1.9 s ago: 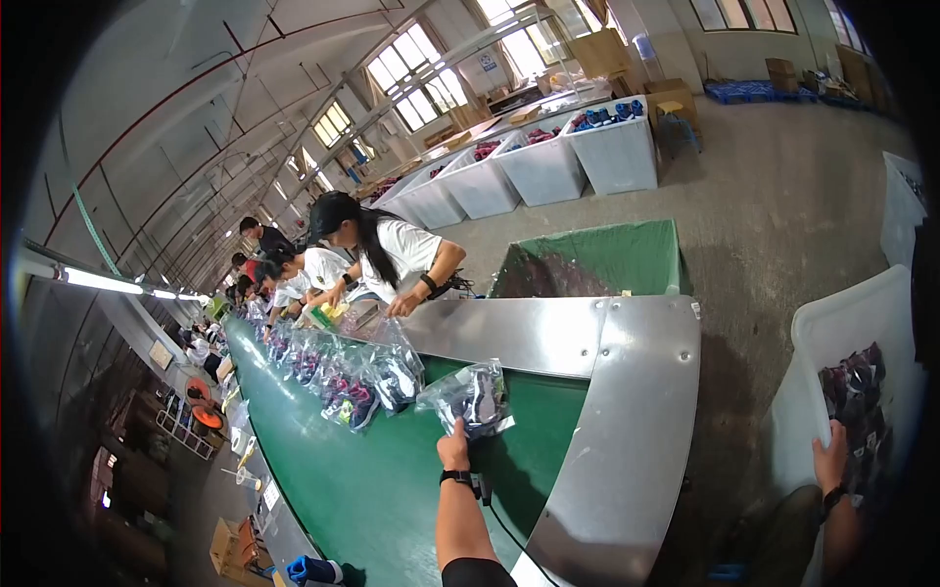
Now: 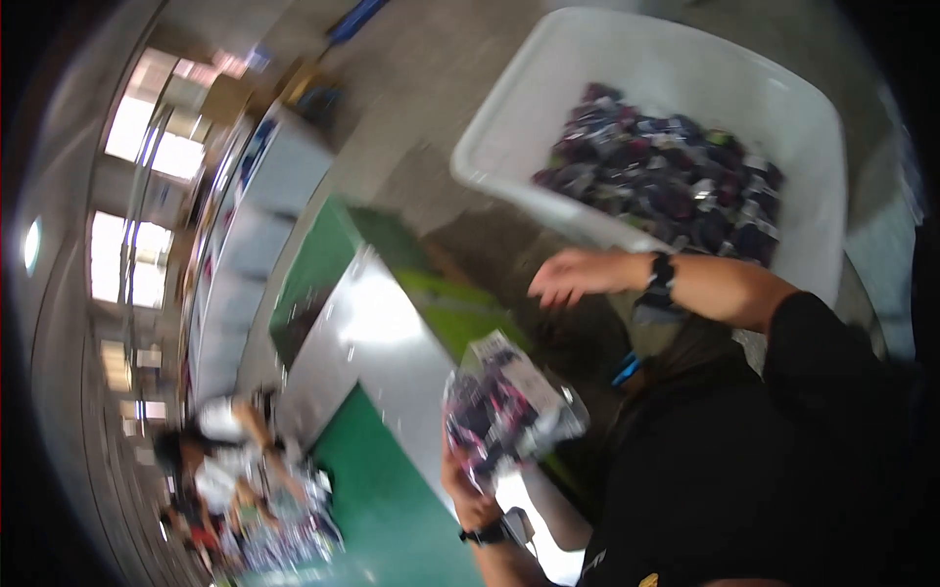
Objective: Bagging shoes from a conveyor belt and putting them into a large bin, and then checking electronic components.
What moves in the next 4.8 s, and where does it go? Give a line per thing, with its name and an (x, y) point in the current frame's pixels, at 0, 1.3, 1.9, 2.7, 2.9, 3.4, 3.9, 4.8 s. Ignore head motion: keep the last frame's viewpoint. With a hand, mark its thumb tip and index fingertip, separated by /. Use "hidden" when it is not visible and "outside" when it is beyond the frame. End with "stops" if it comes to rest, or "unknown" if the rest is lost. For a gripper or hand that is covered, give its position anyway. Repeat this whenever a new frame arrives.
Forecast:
bagged pair of navy and pink shoes: (292, 490) (292, 490) (292, 490) (314, 474) (312, 466) (312, 471) (322, 455) (389, 451)
left hand: (458, 453)/(459, 424) (485, 435)/(486, 412) (416, 445)/(417, 431) (346, 479)/(348, 496) (344, 471)/(348, 486) (337, 477)/(334, 496) (341, 473)/(342, 486) (404, 451)/(392, 454)
right hand: (544, 287)/(539, 295) (600, 208)/(603, 195) (592, 224)/(580, 196) (628, 215)/(605, 184) (631, 212)/(608, 180) (632, 213)/(609, 180) (632, 211)/(607, 177) (603, 220)/(586, 186)

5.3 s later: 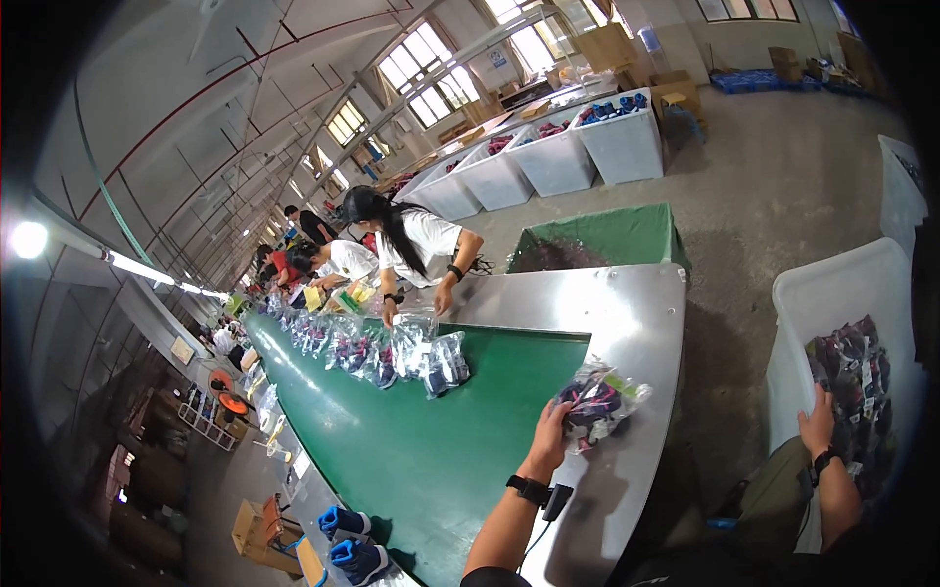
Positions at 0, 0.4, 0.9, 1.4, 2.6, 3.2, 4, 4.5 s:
bagged pair of navy and pink shoes: (598, 404) (685, 434) (761, 495) (838, 424) hidden hidden hidden hidden
left hand: (567, 403)/(569, 396) (619, 425)/(641, 429) (693, 473)/(697, 466) (685, 452)/(692, 446) (637, 458)/(659, 448) (641, 456)/(664, 444) unknown
right hand: (805, 416)/(820, 385) (780, 405)/(788, 387) (745, 450)/(724, 469) (829, 412)/(821, 405) (804, 419)/(816, 392) stops

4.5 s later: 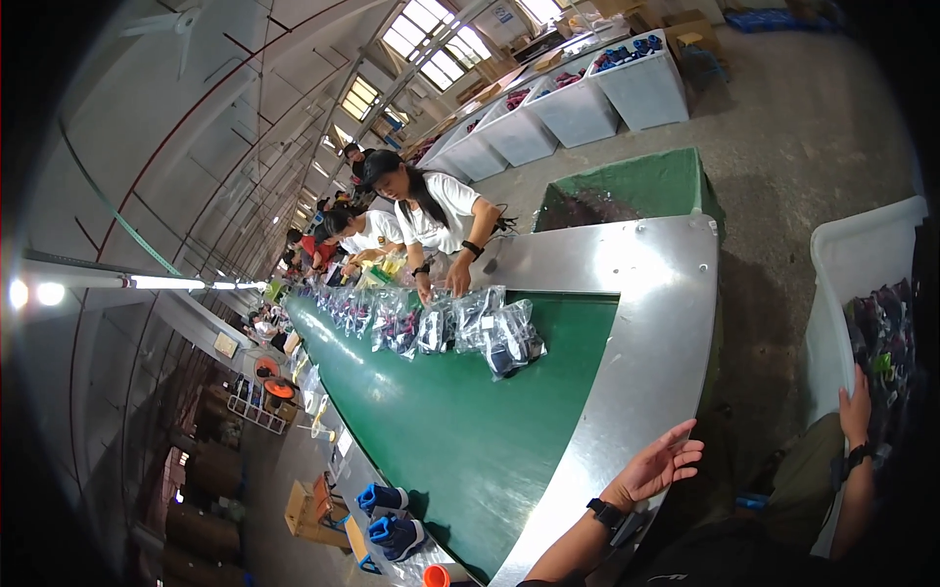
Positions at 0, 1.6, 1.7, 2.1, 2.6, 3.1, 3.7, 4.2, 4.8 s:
bagged pair of navy and pink shoes: (510, 339) (510, 339) (510, 339) (510, 339) (535, 339) (592, 352) (636, 369) (810, 505) hidden
left hand: (669, 435)/(696, 422) (634, 417)/(656, 412) (624, 412)/(645, 407) (515, 375)/(525, 370) (507, 355)/(512, 361) (561, 393)/(539, 376) (582, 378)/(582, 366) (725, 483)/(733, 443) (672, 428)/(677, 407)
right hand: (848, 393)/(860, 364) (841, 396)/(855, 366) (841, 396)/(855, 366) (843, 399)/(858, 370) (850, 403)/(862, 373) (849, 401)/(862, 371) (844, 393)/(859, 366) (776, 463)/(754, 454) (876, 446)/(872, 439)

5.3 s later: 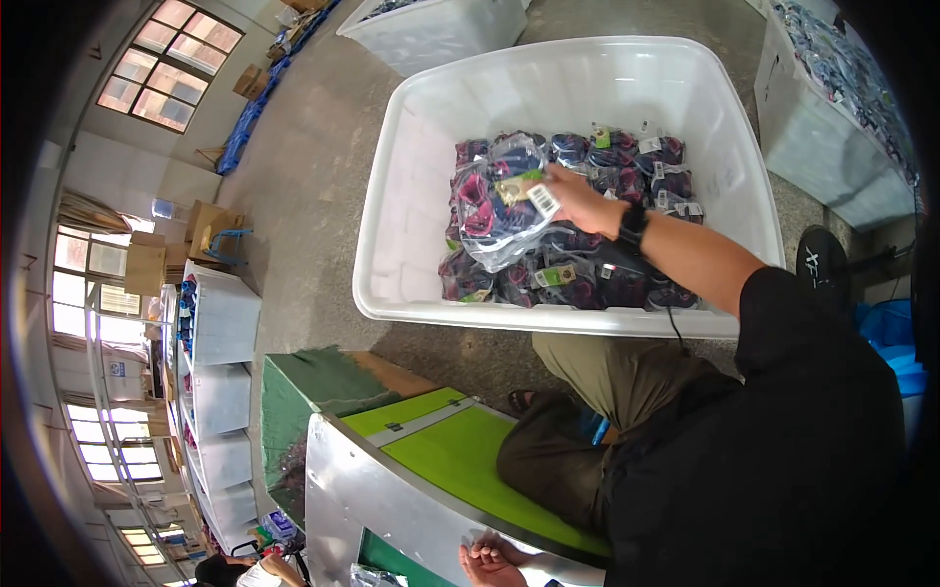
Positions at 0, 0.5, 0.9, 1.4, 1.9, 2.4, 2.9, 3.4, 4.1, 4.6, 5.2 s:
bagged pair of navy and pink shoes: outside outside outside outside (400, 568) (429, 552) (425, 550) (456, 563) (583, 506) (550, 458) (575, 252)
left hand: (465, 555)/(468, 541) (477, 553)/(467, 541) (467, 558)/(464, 546) outside (411, 586)/outside (448, 573)/(432, 581) (429, 567)/(428, 577) outside/(441, 573) (542, 550)/(521, 503) (500, 558)/(490, 524) (472, 559)/(473, 539)
right hand: (534, 182)/(529, 180) (551, 271)/(557, 277) (511, 297)/(500, 286) (514, 302)/(502, 290) (515, 307)/(504, 300) (516, 310)/(507, 303) (514, 315)/(506, 306) (514, 306)/(505, 297) (538, 485)/(545, 490) (528, 430)/(516, 428) (602, 214)/(589, 214)

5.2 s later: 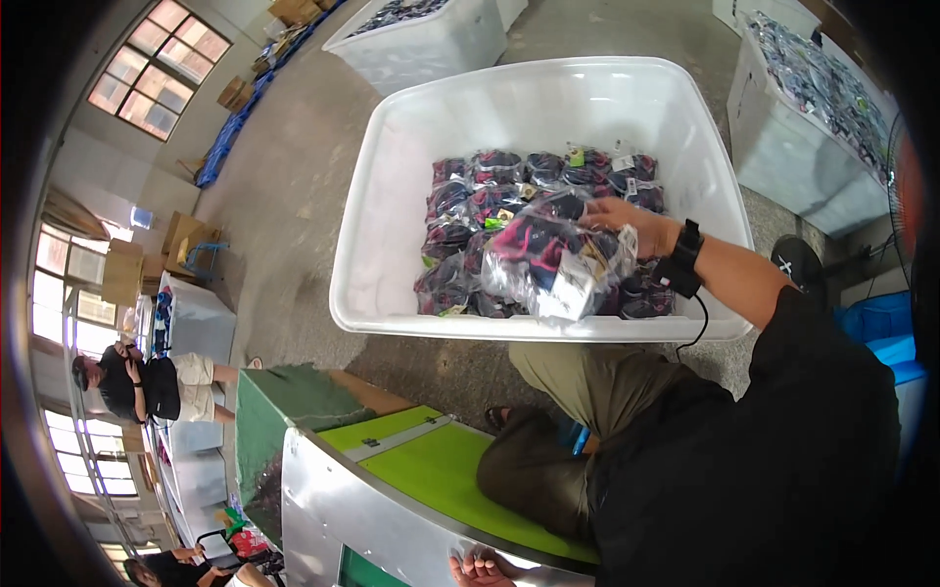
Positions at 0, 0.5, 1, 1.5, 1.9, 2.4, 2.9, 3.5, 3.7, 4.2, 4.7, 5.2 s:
bagged pair of navy and pink shoes: (555, 261) (567, 227) (550, 242) stops
bagged pair of navy and pink shoes: outside outside outside outside outside outside (386, 583) (402, 570) (428, 561) (420, 562) (475, 525) (572, 481)
left hand: (457, 572)/(457, 551) (454, 576)/(450, 556) (458, 579)/(451, 561) (467, 579)/(460, 563) (467, 561)/(462, 544) outside outside outside outside outside (428, 569)/(436, 541) (522, 518)/(509, 477)
right hand: (583, 222)/(570, 222) (582, 203)/(585, 196) (512, 293)/(518, 291) (531, 322)/(512, 313) (486, 295)/(486, 294) (475, 325)/(448, 302) (477, 334)/(446, 304) (477, 335)/(446, 304) (475, 337)/(445, 306) (474, 341)/(446, 308) (453, 393)/(444, 381) (547, 454)/(524, 453)

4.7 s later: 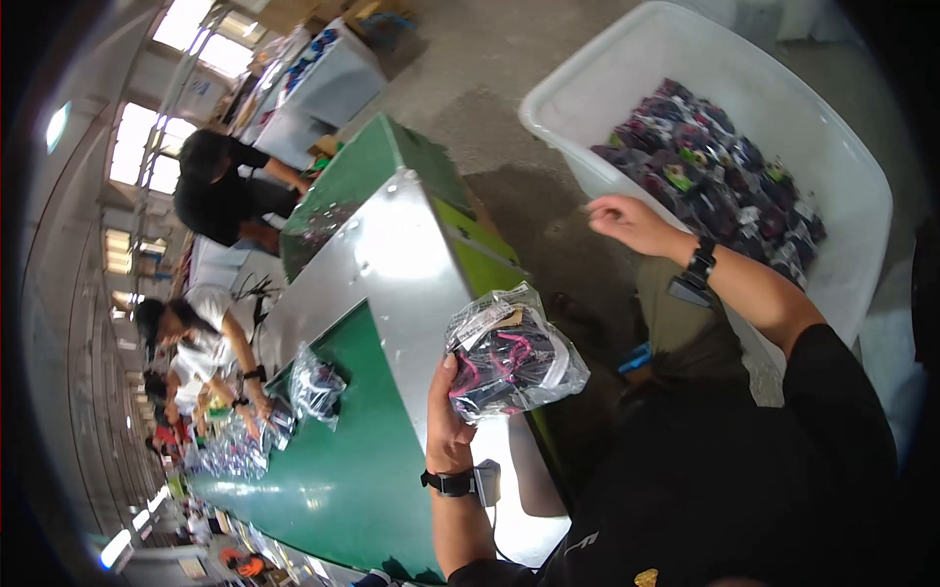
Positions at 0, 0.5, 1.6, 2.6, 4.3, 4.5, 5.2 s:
bagged pair of navy and pink shoes: (513, 355) (650, 371) hidden hidden hidden hidden hidden
bagged pair of navy and pink shoes: (317, 386) (317, 386) (317, 386) (333, 373) (386, 355) (431, 338) (615, 329)
left hand: (450, 359)/(474, 341) (591, 362)/(590, 328) (510, 371)/(513, 355) (327, 400)/(322, 401) (394, 391)/(372, 376) (402, 378)/(389, 364) (546, 330)/(548, 300)
right hand: (596, 228)/(592, 216) (637, 331)/(610, 321) (671, 200)/(670, 189) (644, 222)/(644, 178) (624, 225)/(632, 182) (631, 228)/(640, 186) (623, 221)/(609, 250)

